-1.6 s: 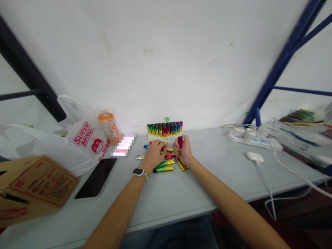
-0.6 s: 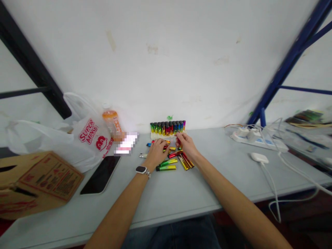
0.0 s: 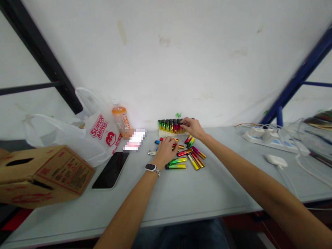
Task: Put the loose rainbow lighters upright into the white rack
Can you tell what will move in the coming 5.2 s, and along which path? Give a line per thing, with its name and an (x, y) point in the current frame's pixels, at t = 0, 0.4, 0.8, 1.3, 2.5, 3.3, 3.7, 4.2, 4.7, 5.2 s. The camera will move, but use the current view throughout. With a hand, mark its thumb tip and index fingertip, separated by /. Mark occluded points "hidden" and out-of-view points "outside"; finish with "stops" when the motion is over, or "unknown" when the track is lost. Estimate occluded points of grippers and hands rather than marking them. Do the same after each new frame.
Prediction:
red and gold lighter: (188, 140) (188, 140) (188, 140) (188, 140) (188, 139) (193, 136) (195, 138) (197, 137) (195, 140) (187, 128)
right hand: (181, 127)/(181, 124) (180, 126)/(180, 125) (180, 125)/(180, 124) (181, 124)/(180, 124) (189, 141)/(185, 139) (191, 127)/(187, 137) (194, 129)/(193, 141) (194, 131)/(194, 141) (191, 129)/(187, 132) (186, 128)/(186, 125)

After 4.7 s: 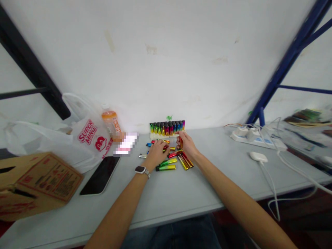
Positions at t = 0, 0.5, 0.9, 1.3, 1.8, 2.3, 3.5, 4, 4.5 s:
red and gold lighter: (181, 142) (176, 130) stops
right hand: (179, 131)/(176, 135) (176, 130)/(176, 128) (174, 129)/(174, 128) (174, 128)/(173, 127) (177, 132)/(173, 125) (181, 147)/(179, 145) (177, 132)/(176, 145) stops

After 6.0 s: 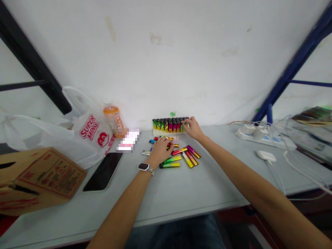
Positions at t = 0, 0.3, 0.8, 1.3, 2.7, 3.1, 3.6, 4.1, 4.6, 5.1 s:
red and gold lighter: (179, 151) (179, 151) (179, 150) (178, 143) (167, 135) (166, 139) (167, 139) (173, 137) (191, 123) (189, 122)
left hand: (173, 146)/(173, 146) (173, 145)/(173, 146) (173, 145)/(173, 145) (169, 142)/(171, 142) (171, 132)/(172, 136) (172, 133)/(171, 146) (172, 135)/(171, 146) (168, 133)/(174, 137) (178, 143)/(177, 142) (174, 146)/(174, 143)
right hand: (183, 125)/(181, 123) (185, 131)/(182, 121) (179, 153)/(180, 149) (177, 148)/(179, 146) (185, 127)/(176, 139) (182, 130)/(175, 146) (181, 130)/(175, 147) (170, 138)/(170, 137) (192, 121)/(194, 122) (190, 120)/(190, 121)

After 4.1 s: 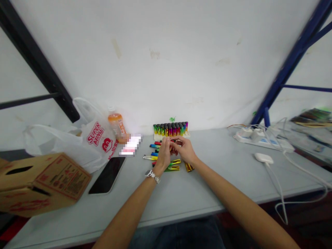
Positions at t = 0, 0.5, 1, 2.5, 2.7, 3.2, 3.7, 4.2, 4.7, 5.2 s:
red and gold lighter: (172, 142) (189, 128) (188, 126) (189, 127) (194, 131) (195, 134) (191, 127) (188, 127) stops
red and gold lighter: (171, 143) (171, 143) (171, 143) (179, 139) (177, 140) (182, 141) (181, 141) (178, 142) (182, 142) (183, 137)
left hand: (168, 138)/(173, 142) (178, 147)/(176, 146) (173, 150)/(174, 147) (175, 145)/(177, 145) (175, 146)/(176, 146) (177, 146)/(177, 147) (177, 146)/(178, 147) (176, 147)/(178, 147) (177, 147)/(178, 147) (179, 142)/(179, 141)
right hand: (170, 142)/(170, 141) (191, 126)/(192, 127) (189, 125)/(189, 126) (189, 124)/(190, 123) (191, 124)/(190, 124) (196, 135)/(195, 134) (191, 124)/(190, 124) (187, 124)/(188, 127) (187, 120)/(190, 124) (189, 122)/(191, 129)

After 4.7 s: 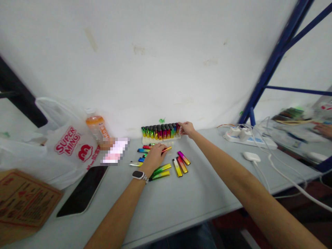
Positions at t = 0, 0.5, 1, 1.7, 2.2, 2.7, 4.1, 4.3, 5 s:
red and gold lighter: (167, 149) (166, 145) (159, 143) (161, 149) (161, 149) (171, 144) (178, 130) stops
purple and gold lighter: (184, 158) (184, 158) (184, 158) (184, 158) (184, 158) (184, 158) (184, 158) (184, 158) (174, 150)
left hand: (166, 151)/(168, 150) (168, 146)/(169, 145) (163, 140)/(165, 144) (168, 143)/(163, 155) (163, 142)/(166, 154) (170, 146)/(172, 142) (174, 152)/(175, 149) (173, 152)/(174, 149) (172, 155)/(172, 150)
right hand: (177, 122)/(180, 126) (179, 123)/(181, 130) (175, 137)/(174, 146) (171, 142)/(169, 152) (167, 144)/(169, 151) (169, 142)/(170, 142) (179, 130)/(177, 125) (180, 132)/(178, 124) (172, 149)/(176, 149)

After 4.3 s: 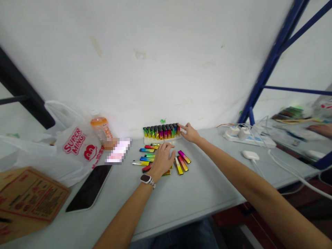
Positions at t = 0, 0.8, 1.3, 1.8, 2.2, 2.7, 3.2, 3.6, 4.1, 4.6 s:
purple and gold lighter: (184, 157) (175, 150) (165, 144) (164, 148) (163, 151) (163, 152) (165, 151) (174, 146) (179, 131) (176, 132)
left hand: (174, 151)/(176, 148) (173, 154)/(173, 149) (167, 142)/(169, 145) unknown
right hand: (181, 132)/(179, 124) (173, 148)/(177, 148) (167, 145)/(168, 150) (178, 139)/(176, 148) (174, 143)/(173, 153) (173, 143)/(173, 155) (170, 147)/(173, 154) (170, 146)/(171, 147) (179, 130)/(179, 129) (176, 130)/(175, 129)

